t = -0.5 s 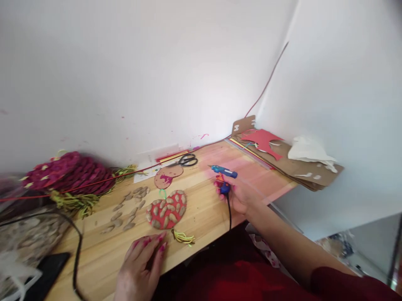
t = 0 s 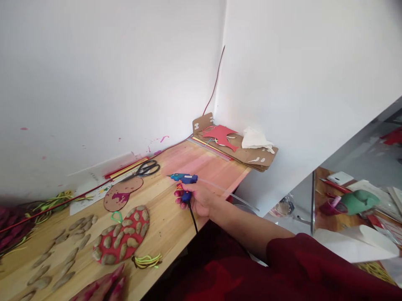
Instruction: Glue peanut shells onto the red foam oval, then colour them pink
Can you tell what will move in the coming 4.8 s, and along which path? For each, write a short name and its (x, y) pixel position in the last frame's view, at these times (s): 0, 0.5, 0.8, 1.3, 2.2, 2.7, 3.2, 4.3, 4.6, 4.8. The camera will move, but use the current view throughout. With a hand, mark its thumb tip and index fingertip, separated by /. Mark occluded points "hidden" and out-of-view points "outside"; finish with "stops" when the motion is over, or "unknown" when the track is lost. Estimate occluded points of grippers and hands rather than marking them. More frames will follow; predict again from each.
blue hot glue gun: (185, 181) (188, 187) (185, 187) (186, 184) (196, 182) (184, 187) (187, 188) (173, 192) stops
red foam sheet offcut: (220, 135) (220, 135) (220, 135) (220, 135) (220, 135) (220, 135) (220, 135) (223, 127) stops
right hand: (178, 184)/(177, 185) (180, 191)/(181, 192) (180, 198)/(183, 194) (182, 191)/(182, 189) (191, 190)/(192, 189) (181, 196)/(177, 191) (183, 200)/(179, 200) (216, 141)/(218, 137) (210, 140)/(211, 136) (207, 141)/(207, 137)

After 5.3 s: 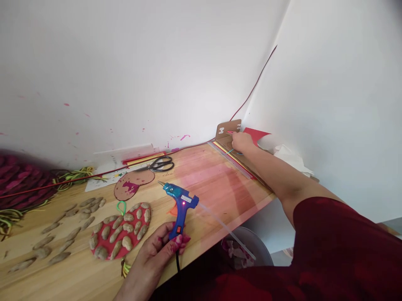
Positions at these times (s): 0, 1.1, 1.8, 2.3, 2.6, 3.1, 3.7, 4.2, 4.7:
blue hot glue gun: (182, 200) (181, 200) (179, 201) (179, 200) (180, 200) (180, 201) (178, 208) (190, 210) (191, 208)
brown cardboard scrap with white back: hidden (258, 110) (256, 103) (277, 100) (279, 100) (254, 104) (221, 198) (234, 189) (250, 165)
red foam sheet offcut: (255, 135) (250, 144) stops
bunch of white and coloured cords: hidden (243, 136) (245, 133) (247, 126) (244, 132) (246, 149) stops
left hand: (181, 235)/(182, 227) (180, 235)/(180, 225) (177, 238)/(178, 224) (178, 239)/(174, 222) (180, 235)/(177, 225) (176, 237)/(177, 225) (172, 249)/(177, 232) (181, 254)/(185, 238) (183, 251)/(184, 233)
right hand: (230, 143)/(233, 138) (251, 118)/(252, 118) (267, 104)/(262, 113) (269, 112)/(266, 112) (275, 111)/(268, 112) (261, 110)/(262, 119) (238, 202)/(223, 196) (248, 192)/(239, 187) (271, 169)/(263, 176)

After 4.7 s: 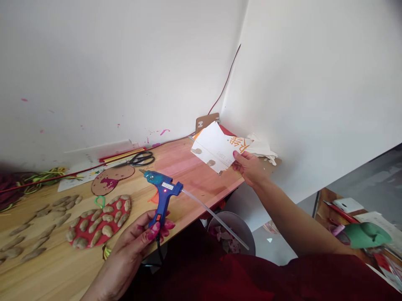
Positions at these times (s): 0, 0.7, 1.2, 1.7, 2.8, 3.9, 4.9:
blue hot glue gun: (165, 188) (168, 183) (171, 183) (174, 181) (194, 168) (198, 170) (198, 170)
brown cardboard scrap with white back: (216, 147) (195, 176) (192, 169) stops
left hand: (158, 223)/(161, 212) (162, 217)/(167, 207) (166, 214)/(170, 207) (171, 210)/(174, 204) (194, 185)/(194, 187) (173, 181)/(174, 183) (61, 236)/(60, 215)
right hand: (234, 150)/(231, 158) (203, 195)/(197, 184) (211, 179)/(217, 169) (224, 176)/(209, 185) (226, 178)/(219, 178) (222, 183)/(219, 173) (136, 230)/(140, 210)

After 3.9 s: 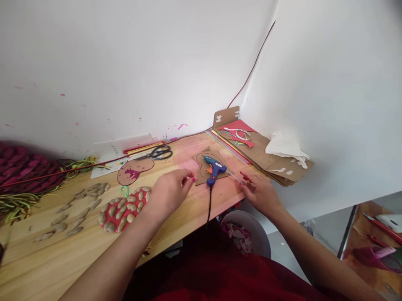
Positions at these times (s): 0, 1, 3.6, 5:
clear plastic cup of pink dye: (369, 255) hidden hidden (367, 218)
white-handled brush with pink tip: (383, 253) hidden hidden (375, 215)
left hand: (192, 178)/(192, 181) (93, 222)/(91, 202) unknown
right hand: (242, 184)/(238, 173) (156, 226)/(159, 205) unknown

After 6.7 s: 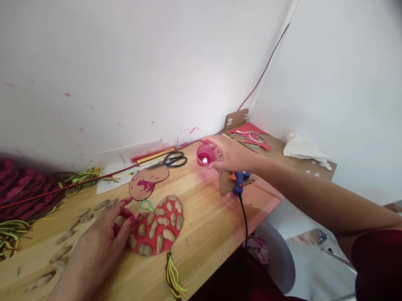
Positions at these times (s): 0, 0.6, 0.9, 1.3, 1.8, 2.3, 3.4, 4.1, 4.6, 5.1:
red foam ornament with peanut shells and tassel: (157, 227) (156, 227) (157, 227) (156, 225) (157, 223) (159, 220) (198, 165) (193, 154) stops
clear plastic cup of pink dye: (206, 155) (198, 138) stops
white-handled brush with pink tip: (205, 159) (194, 135) (192, 135) (193, 132) (193, 132) (193, 132) (193, 132) (193, 132) (193, 132) (196, 129)
left hand: (135, 213)/(132, 203) (136, 215)/(132, 204) (137, 216)/(133, 200) (141, 239)/(133, 210) (149, 243)/(136, 215) (144, 226)/(137, 202) (190, 167)/(180, 164) (196, 164)/(189, 159) stops
right hand: (209, 166)/(199, 142) (196, 142)/(198, 128) (195, 141)/(195, 127) (187, 177)/(186, 169) (182, 236)/(178, 216) (206, 204)/(202, 196) (219, 162)/(219, 170) (205, 137)/(207, 141) (191, 129)/(193, 125) unknown

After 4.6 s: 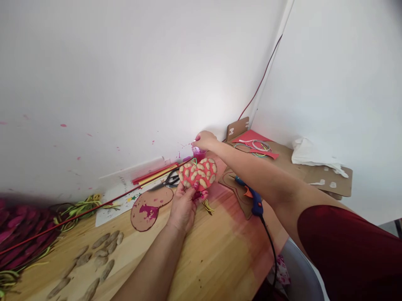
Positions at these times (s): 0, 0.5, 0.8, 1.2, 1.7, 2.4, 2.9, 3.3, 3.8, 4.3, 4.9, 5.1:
white-handled brush with pink tip: (195, 146) (198, 144) (200, 143) (206, 136) (210, 146) (212, 152) (212, 154) (213, 152) (213, 150) (215, 149) stops

